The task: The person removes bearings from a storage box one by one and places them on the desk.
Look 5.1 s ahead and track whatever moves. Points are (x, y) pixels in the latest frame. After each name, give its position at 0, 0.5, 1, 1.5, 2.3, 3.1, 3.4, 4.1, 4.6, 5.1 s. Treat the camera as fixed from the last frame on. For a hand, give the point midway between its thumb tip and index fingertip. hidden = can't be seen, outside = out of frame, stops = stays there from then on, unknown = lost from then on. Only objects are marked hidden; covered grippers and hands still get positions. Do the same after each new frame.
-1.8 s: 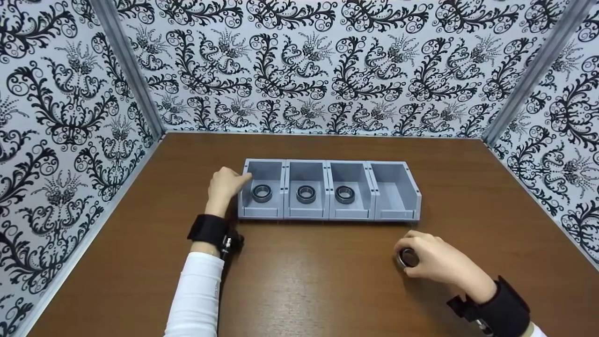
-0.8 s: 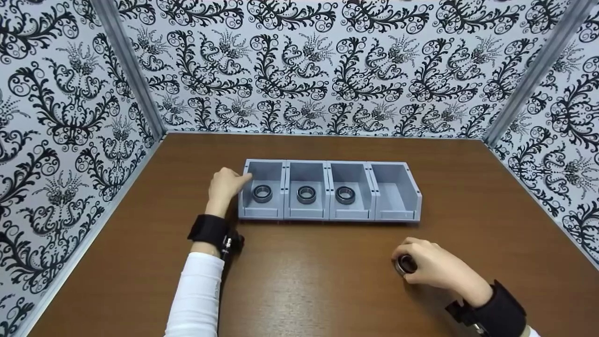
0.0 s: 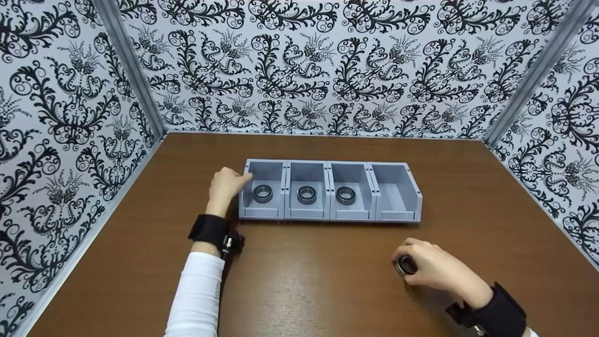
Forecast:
right hand: (401, 274) (401, 274) (401, 274) (401, 274) (398, 268) (392, 246) (390, 237) (379, 220) (372, 211) (368, 202)

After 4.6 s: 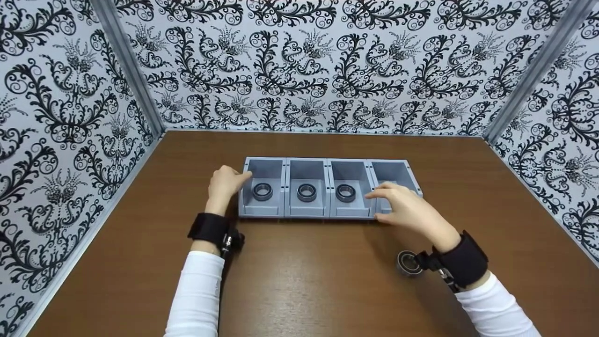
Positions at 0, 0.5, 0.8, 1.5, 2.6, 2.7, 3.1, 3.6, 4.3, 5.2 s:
right hand: (373, 209) (368, 200) (365, 195) (357, 187) (347, 186) (345, 187) (343, 189) (343, 192) (346, 196) (346, 197)

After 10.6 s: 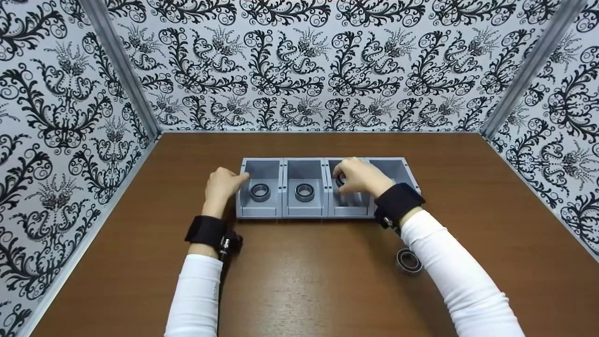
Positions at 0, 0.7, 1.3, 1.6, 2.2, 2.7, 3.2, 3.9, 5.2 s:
black and silver ring bearing: (344, 179) (345, 176) (345, 175) (345, 174) (346, 174) (348, 175) (350, 177) (351, 182) (352, 195)
right hand: (339, 187) (339, 185) (339, 185) (339, 184) (341, 183) (343, 183) (345, 184) (347, 189) (348, 201)

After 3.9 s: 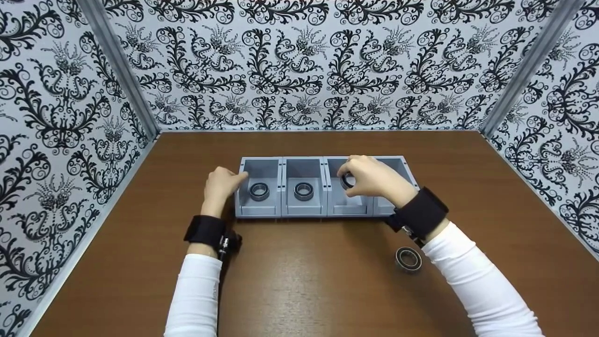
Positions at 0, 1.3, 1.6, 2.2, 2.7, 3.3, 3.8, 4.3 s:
black and silver ring bearing: (350, 181) (351, 194) (351, 198) (352, 206) (353, 213) (355, 223) (354, 231) (356, 238)
right hand: (346, 187) (347, 200) (347, 204) (349, 213) (349, 219) (351, 228) (352, 236) (353, 244)

